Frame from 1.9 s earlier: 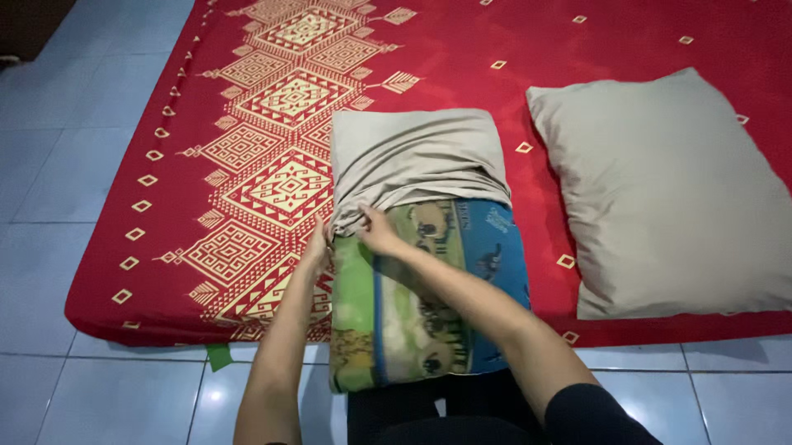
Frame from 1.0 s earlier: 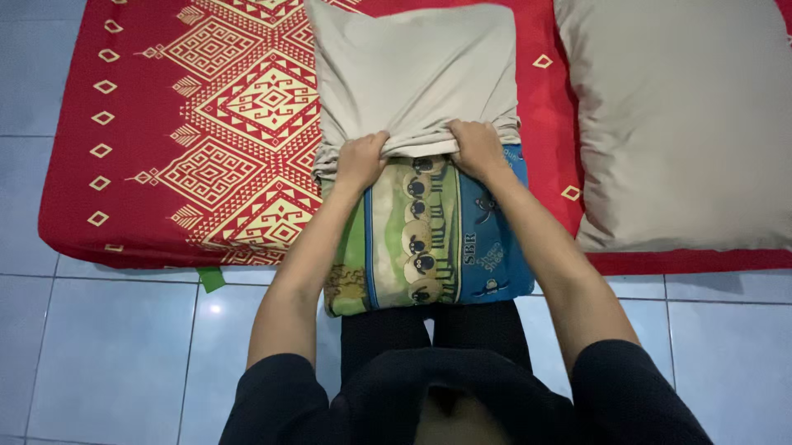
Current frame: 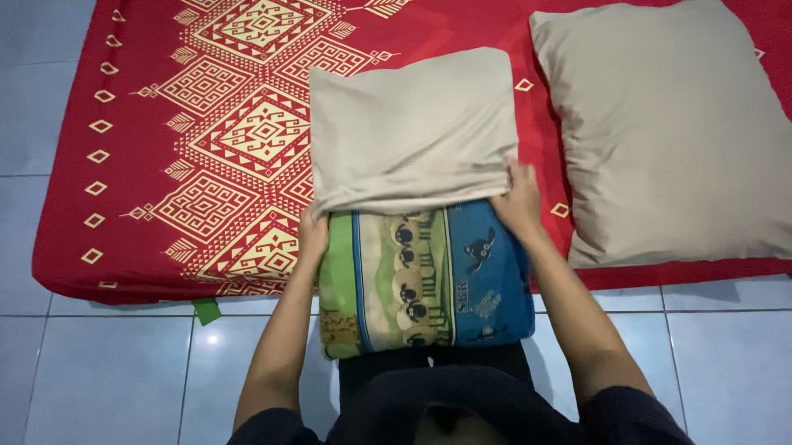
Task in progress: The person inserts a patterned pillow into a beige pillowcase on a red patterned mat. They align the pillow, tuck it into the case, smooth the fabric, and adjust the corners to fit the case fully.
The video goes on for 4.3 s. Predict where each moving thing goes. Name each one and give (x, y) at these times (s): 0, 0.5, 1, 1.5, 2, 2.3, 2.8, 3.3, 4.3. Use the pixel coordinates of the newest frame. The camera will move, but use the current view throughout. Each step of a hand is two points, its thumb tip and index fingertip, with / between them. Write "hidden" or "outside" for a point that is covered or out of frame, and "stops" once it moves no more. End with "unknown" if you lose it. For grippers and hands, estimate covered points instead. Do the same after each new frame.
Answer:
green and blue sheep-patterned pillow: (423, 272) (429, 280) (432, 296) (428, 296) (428, 292) (432, 296) (431, 303) stops
beige pillowcase: (413, 133) (414, 140) (413, 156) (413, 152) (413, 154) (414, 154) (412, 162) (419, 166) (419, 177)
left hand: (325, 211)/(317, 193) (349, 226)/(356, 208) (324, 130)/(322, 136) (321, 156)/(312, 145) (327, 188)/(320, 182) (390, 213)/(388, 207) (354, 224)/(350, 226) (316, 192)/(318, 197) (351, 152)/(337, 148)
right hand: (495, 190)/(506, 159) (501, 207)/(508, 172) (467, 120)/(470, 117) (503, 136)/(512, 122) (514, 173)/(520, 162) (458, 194)/(465, 189) (478, 209)/(488, 197) (519, 167)/(530, 156) (489, 118)/(493, 114)

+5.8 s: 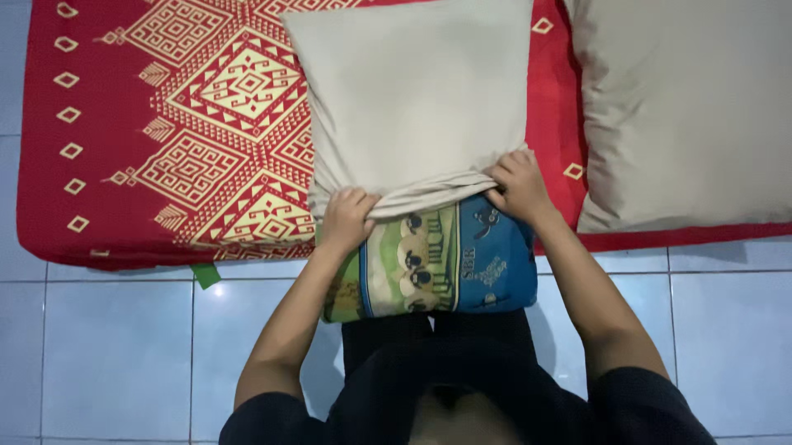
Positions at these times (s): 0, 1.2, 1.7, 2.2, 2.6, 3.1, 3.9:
green and blue sheep-patterned pillow: (429, 260) (425, 267) (426, 276) (427, 281) (425, 280) (431, 196) (429, 200)
beige pillowcase: (417, 105) (417, 120) (412, 130) (414, 128) (412, 132) (425, 71) (416, 64)
left hand: (375, 222)/(380, 195) (334, 220)/(327, 209) (303, 211)/(298, 190) (346, 205)/(319, 179) (356, 219)/(315, 184) (343, 116)/(308, 86) (340, 128)/(322, 127)
right hand: (482, 190)/(484, 172) (534, 178)/(525, 169) (521, 196)/(523, 165) (511, 187)/(519, 173) (510, 189)/(514, 174) (532, 99)/(539, 78) (513, 104)/(533, 82)

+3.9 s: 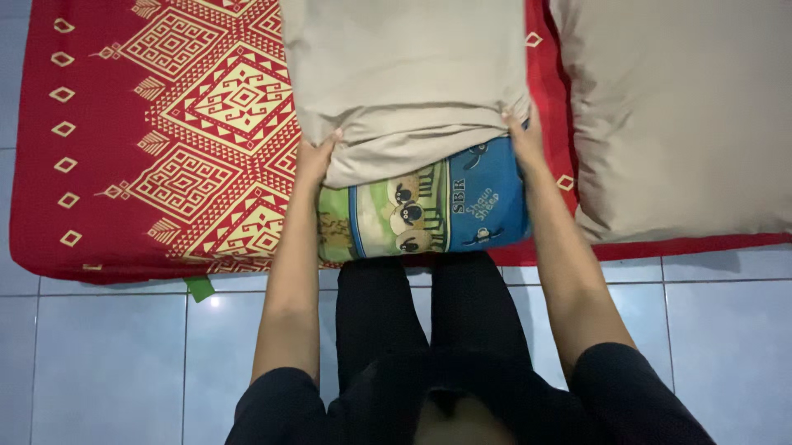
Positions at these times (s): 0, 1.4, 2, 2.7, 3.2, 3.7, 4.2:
green and blue sheep-patterned pillow: (424, 208) (421, 236) (420, 230) (424, 232) (422, 231) (428, 239) (421, 229)
beige pillowcase: (411, 74) (404, 97) (415, 93) (411, 91) (399, 89) (405, 97) (412, 90)
left hand: (336, 137)/(318, 136) (392, 221)/(376, 197) (348, 204)/(341, 192) (352, 228)/(334, 204) (340, 230)/(329, 206) (374, 238)/(374, 222) (396, 239)/(389, 213)
right hand: (507, 114)/(526, 92) (463, 201)/(462, 174) (463, 200)/(473, 181) (494, 184)/(514, 167) (484, 181)/(497, 168) (494, 194)/(502, 182) (462, 224)/(465, 201)

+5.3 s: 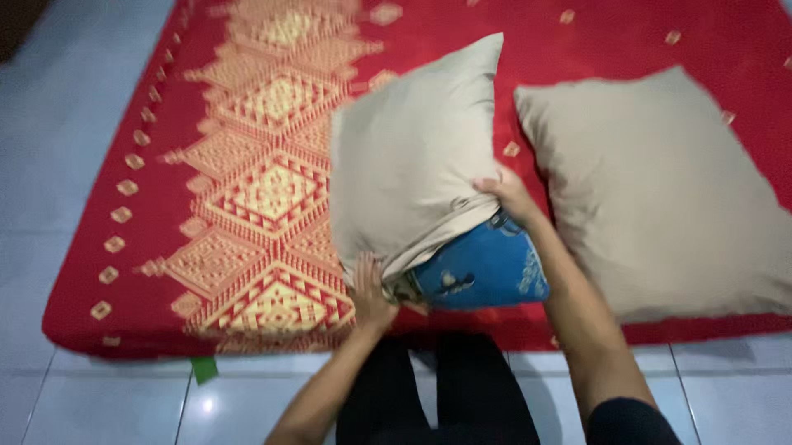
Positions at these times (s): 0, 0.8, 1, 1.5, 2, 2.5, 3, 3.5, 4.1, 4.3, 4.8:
green and blue sheep-patterned pillow: (468, 266) (421, 253) (415, 270) (413, 245) (420, 264) (425, 256) (430, 265) (432, 273) (429, 279) (425, 279) (436, 277)
beige pillowcase: (415, 158) (385, 154) (386, 158) (384, 133) (404, 145) (413, 143) (415, 153) (411, 157) (409, 162) stops
left hand: (400, 296)/(377, 261) (464, 315)/(462, 294) (436, 357)/(444, 339) (345, 198)/(312, 189) (367, 222)/(353, 211) (390, 214)/(388, 202) (400, 227)/(400, 222) (415, 230)/(422, 212) (348, 265)/(353, 252) (338, 276)/(342, 263) (411, 285)/(402, 255)
right hand: (476, 181)/(470, 160) (322, 240)/(329, 210) (334, 249)/(334, 232) (470, 169)/(480, 160) (472, 200)/(488, 181) (441, 221)/(449, 197) (454, 210)/(452, 208) (460, 222)/(455, 218) (471, 222)/(470, 210) (432, 242)/(423, 229) (483, 233)/(475, 218)

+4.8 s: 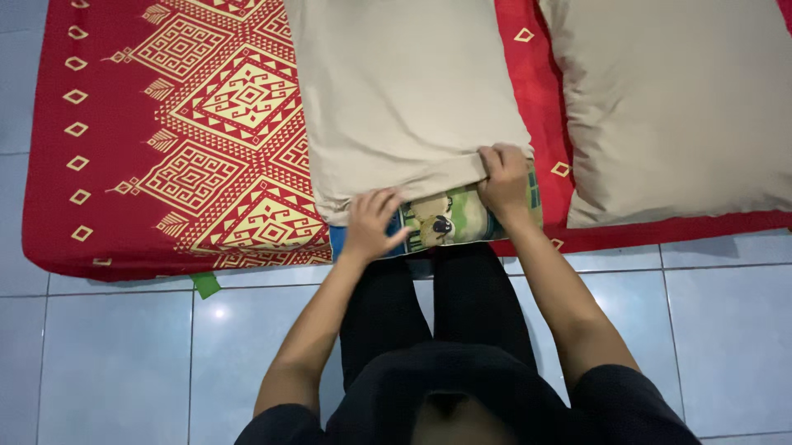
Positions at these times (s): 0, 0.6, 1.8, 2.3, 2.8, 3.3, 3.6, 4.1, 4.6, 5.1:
green and blue sheep-patterned pillow: (436, 220) (454, 223) (417, 235) (446, 231) (425, 232) (454, 238) (463, 238) (468, 221) (422, 242) (416, 241)
beige pillowcase: (406, 93) (400, 88) (400, 103) (401, 116) (395, 111) (390, 108) (384, 115) (403, 104) (404, 119) (409, 125)
left hand: (408, 229)/(398, 198) (447, 212)/(438, 181) (320, 223)/(301, 218) (349, 246)/(334, 230) (401, 242)/(387, 211) (420, 238)/(417, 228) (444, 240)/(446, 206) (454, 198)/(457, 187) (363, 243)/(349, 225) (340, 238)/(341, 233)
right hand: (486, 169)/(479, 152) (513, 167)/(512, 156) (470, 199)/(467, 173) (374, 241)/(362, 216) (474, 193)/(474, 174) (514, 192)/(517, 181) (503, 199)/(513, 188) (526, 201)/(533, 177) (498, 216)/(493, 201) (445, 225)/(438, 212)

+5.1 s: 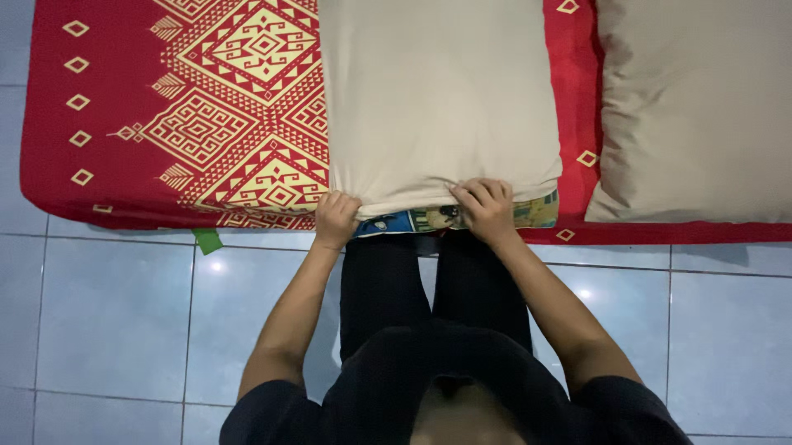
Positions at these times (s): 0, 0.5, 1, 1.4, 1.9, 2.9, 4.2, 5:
green and blue sheep-patterned pillow: (433, 219) (453, 218) (463, 213) (455, 208) (482, 207) (467, 188) (410, 189) (419, 202)
beige pillowcase: (439, 93) (435, 88) (437, 83) (440, 92) (423, 86) (432, 51) (380, 64) (387, 89)
left hand: (354, 207)/(355, 203) (344, 222)/(343, 214) (343, 214)/(340, 207) (407, 215)/(403, 198) (471, 208)/(481, 179) (416, 196)/(391, 164) (396, 209)/(394, 201) (370, 200)/(362, 190)
right hand: (466, 205)/(460, 190) (379, 224)/(357, 199) (383, 223)/(374, 191) (514, 193)/(515, 177) (494, 179)/(526, 151) (499, 127)/(536, 99) (419, 168)/(428, 162) (467, 182)/(468, 176)

